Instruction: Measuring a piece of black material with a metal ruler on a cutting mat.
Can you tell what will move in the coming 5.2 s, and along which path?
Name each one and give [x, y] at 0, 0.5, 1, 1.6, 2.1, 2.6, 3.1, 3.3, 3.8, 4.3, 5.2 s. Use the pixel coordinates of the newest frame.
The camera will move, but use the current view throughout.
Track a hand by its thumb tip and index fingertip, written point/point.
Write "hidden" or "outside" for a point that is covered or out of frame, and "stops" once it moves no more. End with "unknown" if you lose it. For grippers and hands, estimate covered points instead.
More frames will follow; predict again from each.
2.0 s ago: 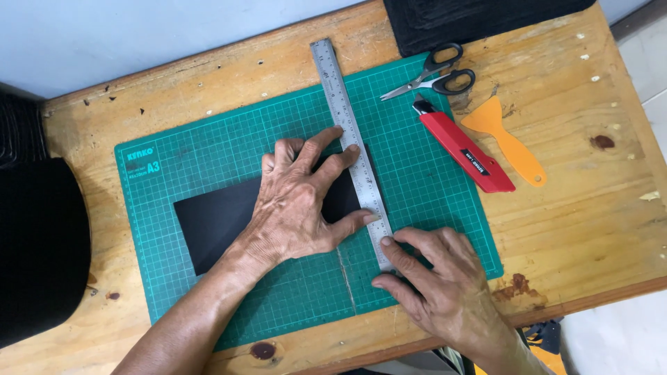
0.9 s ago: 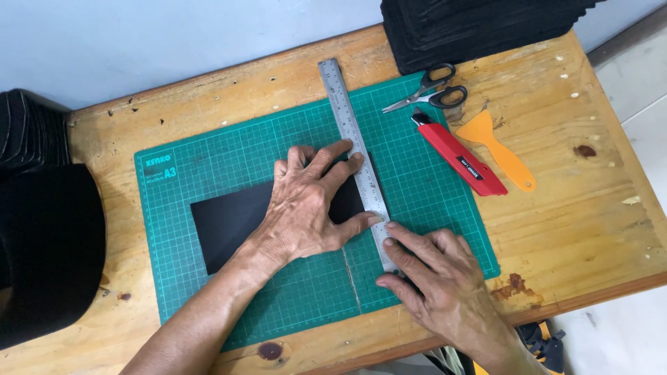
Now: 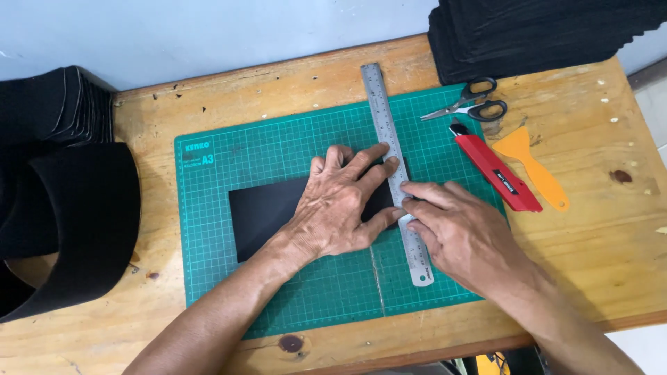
metal ruler: [396, 174] [397, 173] [400, 171] [403, 172] [404, 171] [403, 172] [399, 176] [395, 176] [391, 172] [387, 164] [414, 162]
rectangular piece of black material: [319, 210] [319, 210] [322, 209] [325, 208] [325, 208] [325, 208] [328, 207] [320, 210] [311, 207] [302, 209] [322, 211]
red utility knife: [497, 170] [497, 170] [490, 157] [513, 165] [503, 195] [492, 179] [489, 169] stops
left hand: [400, 216]/[396, 161] [408, 224]/[398, 159] [407, 225]/[399, 160] [412, 225]/[401, 162] [410, 225]/[401, 163] [411, 223]/[400, 162] [341, 187]/[312, 127] [254, 184]/[231, 161] [252, 194]/[240, 178] [246, 200]/[230, 181] [264, 204]/[244, 187]
right hand: [410, 222]/[402, 202] [457, 189]/[458, 168] [469, 176]/[490, 142] [504, 174]/[512, 131] [498, 178]/[511, 128] [480, 195]/[491, 132] [432, 202]/[442, 164] [387, 233]/[376, 204] [357, 236]/[354, 199] [325, 245]/[303, 188] [361, 242]/[340, 193]

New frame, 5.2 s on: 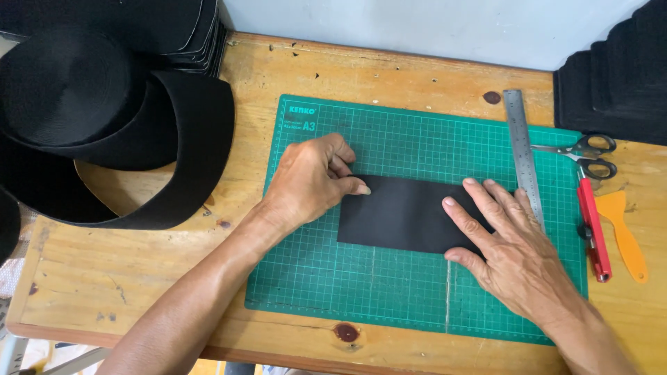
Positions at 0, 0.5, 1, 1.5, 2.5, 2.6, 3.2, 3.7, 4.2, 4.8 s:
rectangular piece of black material: [428, 216] [426, 212] [424, 211] [423, 212] [388, 209] stops
left hand: [365, 190]/[350, 168] [366, 189]/[350, 164] [364, 189]/[348, 163] [345, 178]/[348, 162] [311, 172]/[317, 156] [310, 172]/[317, 157] [306, 158]/[314, 145] [314, 165]/[317, 144] [316, 166]/[317, 143] [312, 138]/[302, 122]
right hand: [447, 257]/[445, 202] [452, 254]/[446, 199] [455, 254]/[448, 198] [452, 254]/[446, 199] [424, 250]/[412, 201] [416, 252]/[406, 199] [337, 239]/[319, 203] [339, 238]/[317, 208] [363, 239]/[307, 222] [359, 239]/[305, 216]

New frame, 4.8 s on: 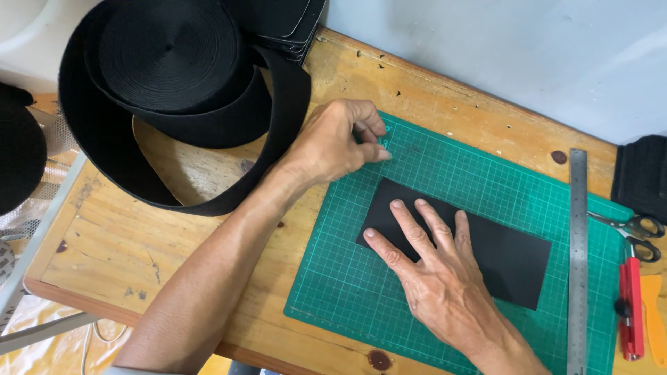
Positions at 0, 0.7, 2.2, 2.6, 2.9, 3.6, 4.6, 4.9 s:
left hand: [389, 157]/[382, 139] [380, 190]/[382, 145] [383, 186]/[384, 149] [384, 184]/[384, 149] [400, 162]/[382, 156] [387, 187]/[383, 150] [387, 188]/[381, 148] [383, 157]/[381, 151]
right hand: [411, 268]/[367, 234] [417, 266]/[370, 234] [415, 265]/[371, 233] [415, 268]/[370, 234] [413, 266]/[369, 234] [413, 267]/[370, 234] [393, 270]/[367, 235] [392, 269]/[367, 234]

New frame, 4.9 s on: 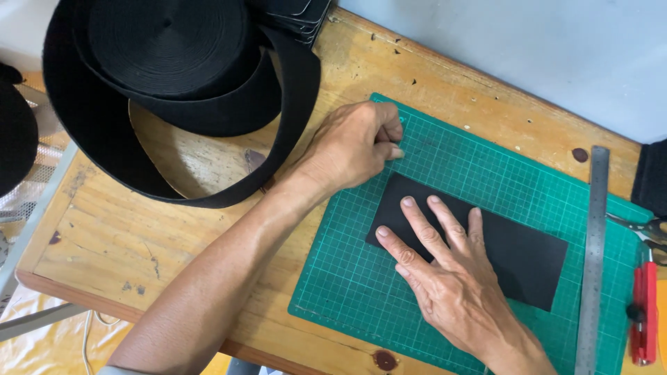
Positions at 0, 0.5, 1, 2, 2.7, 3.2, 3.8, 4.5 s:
metal ruler: [594, 256] [594, 256] [594, 256] [594, 256] [594, 256] [586, 263] [573, 268] [559, 266]
rectangular piece of black material: [468, 242] [472, 243] [475, 246] [513, 227] [456, 238] [505, 304] [489, 298] [498, 272]
left hand: [396, 150]/[394, 144] [384, 144]/[394, 146] [414, 173]/[403, 169] [477, 225]/[482, 199] [457, 259]/[449, 218] [537, 318]/[571, 296] [525, 339]/[569, 304] [549, 321]/[567, 302]
right hand: [402, 268]/[377, 231] [405, 269]/[380, 234] [405, 270]/[382, 235] [564, 264]/[545, 261] [555, 244]/[553, 216] [586, 333]/[596, 325] [599, 362]/[612, 349] [577, 354]/[579, 363]

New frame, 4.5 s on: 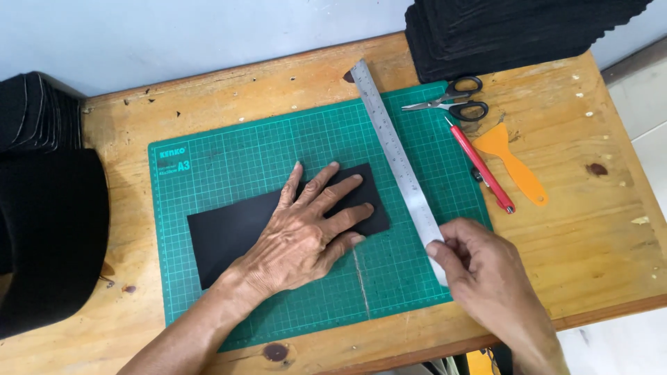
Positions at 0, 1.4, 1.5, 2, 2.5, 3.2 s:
metal ruler: [403, 174] [367, 193] stops
left hand: [358, 239]/[370, 212] [365, 241]/[360, 184] [365, 241]/[357, 187] [368, 238]/[360, 177] stops
right hand: [431, 245]/[439, 252] [386, 290]/[384, 254] [386, 291]/[383, 257] [385, 291]/[383, 262] [387, 289]/[387, 263] [388, 284]/[386, 262]

